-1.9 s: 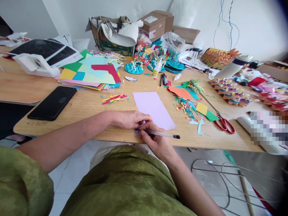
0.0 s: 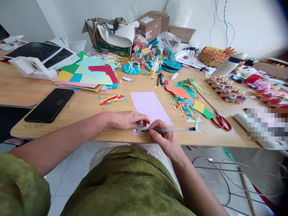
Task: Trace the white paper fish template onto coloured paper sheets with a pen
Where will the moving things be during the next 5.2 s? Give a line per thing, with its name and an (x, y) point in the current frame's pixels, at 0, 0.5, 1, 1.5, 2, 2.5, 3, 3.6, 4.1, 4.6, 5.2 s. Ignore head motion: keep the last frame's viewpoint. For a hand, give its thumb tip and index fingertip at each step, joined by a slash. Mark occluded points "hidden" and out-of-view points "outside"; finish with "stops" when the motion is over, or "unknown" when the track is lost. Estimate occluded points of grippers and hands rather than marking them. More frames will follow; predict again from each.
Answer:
clear pen with black cap: (168, 130) (175, 137) (171, 124) (154, 121) (155, 117) (156, 117) (157, 115) (168, 112) (166, 123) (166, 114) (171, 130)
white paper fish template: (141, 128) (143, 127) (142, 124) (141, 123) (141, 118) (144, 115) hidden hidden (141, 80) stops
left hand: (138, 127)/(149, 126) (137, 124)/(148, 125) (141, 118)/(150, 113) (137, 128)/(143, 120) (136, 119)/(140, 115) (136, 114)/(137, 116) (141, 107)/(142, 108) (139, 74)/(142, 76) (141, 97)/(147, 96) (139, 114)/(146, 111) (140, 128)/(146, 117)
right hand: (150, 130)/(150, 131) (162, 125)/(157, 122) (161, 121)/(157, 114) (149, 120)/(143, 115) (149, 117)/(143, 112) (149, 117)/(145, 110) (154, 109)/(148, 107) (164, 105)/(159, 105) (165, 116)/(157, 113) (161, 109)/(156, 108) (153, 124)/(152, 125)

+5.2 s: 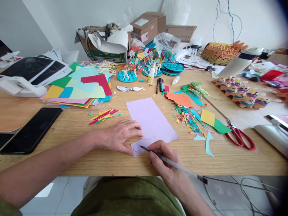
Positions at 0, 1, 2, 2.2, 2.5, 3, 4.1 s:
clear pen with black cap: (173, 164) (163, 165) (163, 167) (165, 168) (172, 170) (163, 166) (161, 166)
right hand: (150, 152)/(148, 153) (144, 153)/(142, 155) (145, 154)/(143, 156) (145, 155)/(145, 157) (150, 155)/(148, 156) (144, 153)/(143, 154) (142, 154)/(141, 155)

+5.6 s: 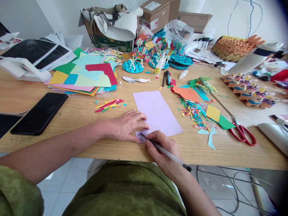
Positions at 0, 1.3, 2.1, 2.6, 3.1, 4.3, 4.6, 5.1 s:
clear pen with black cap: (165, 152) (167, 152) (167, 151) (172, 158) (168, 153) (169, 158) stops
right hand: (148, 142)/(146, 142) (148, 141)/(147, 143) (148, 141)/(147, 141) (152, 147)/(151, 149) (148, 142)/(148, 142) (150, 146)/(149, 146) stops

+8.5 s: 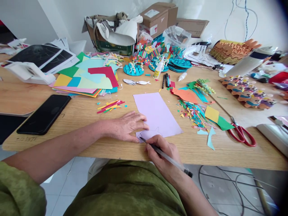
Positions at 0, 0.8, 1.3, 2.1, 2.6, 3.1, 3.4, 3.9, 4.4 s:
clear pen with black cap: (166, 157) (166, 156) (166, 157) (167, 156) (166, 156) (166, 156) (166, 156) (166, 156) (174, 157)

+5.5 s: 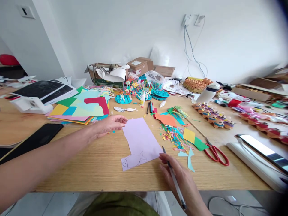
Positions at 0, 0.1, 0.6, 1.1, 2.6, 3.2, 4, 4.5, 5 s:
clear pen with black cap: (174, 178) (174, 177) (171, 171) (171, 166) (167, 163) (169, 166) (219, 151) (201, 123) (193, 124)
lilac paper sheet: (141, 142) (141, 142) (142, 144) (143, 147) (151, 148) (152, 148) (177, 127) (174, 122) (169, 122)
left hand: (126, 125)/(128, 122) (128, 124)/(130, 121) (130, 126)/(131, 121) (132, 123)/(132, 122) (154, 131)/(149, 126) (149, 136)/(150, 126) (167, 109)/(177, 105) (160, 111)/(166, 113) (156, 113)/(160, 115)
right hand: (163, 164)/(159, 156) (164, 164)/(159, 155) (163, 162)/(159, 154) (162, 161)/(161, 152) (162, 163)/(160, 152) (163, 159)/(160, 151) (196, 135)/(199, 131) (191, 120)/(191, 115) (184, 121)/(182, 119)

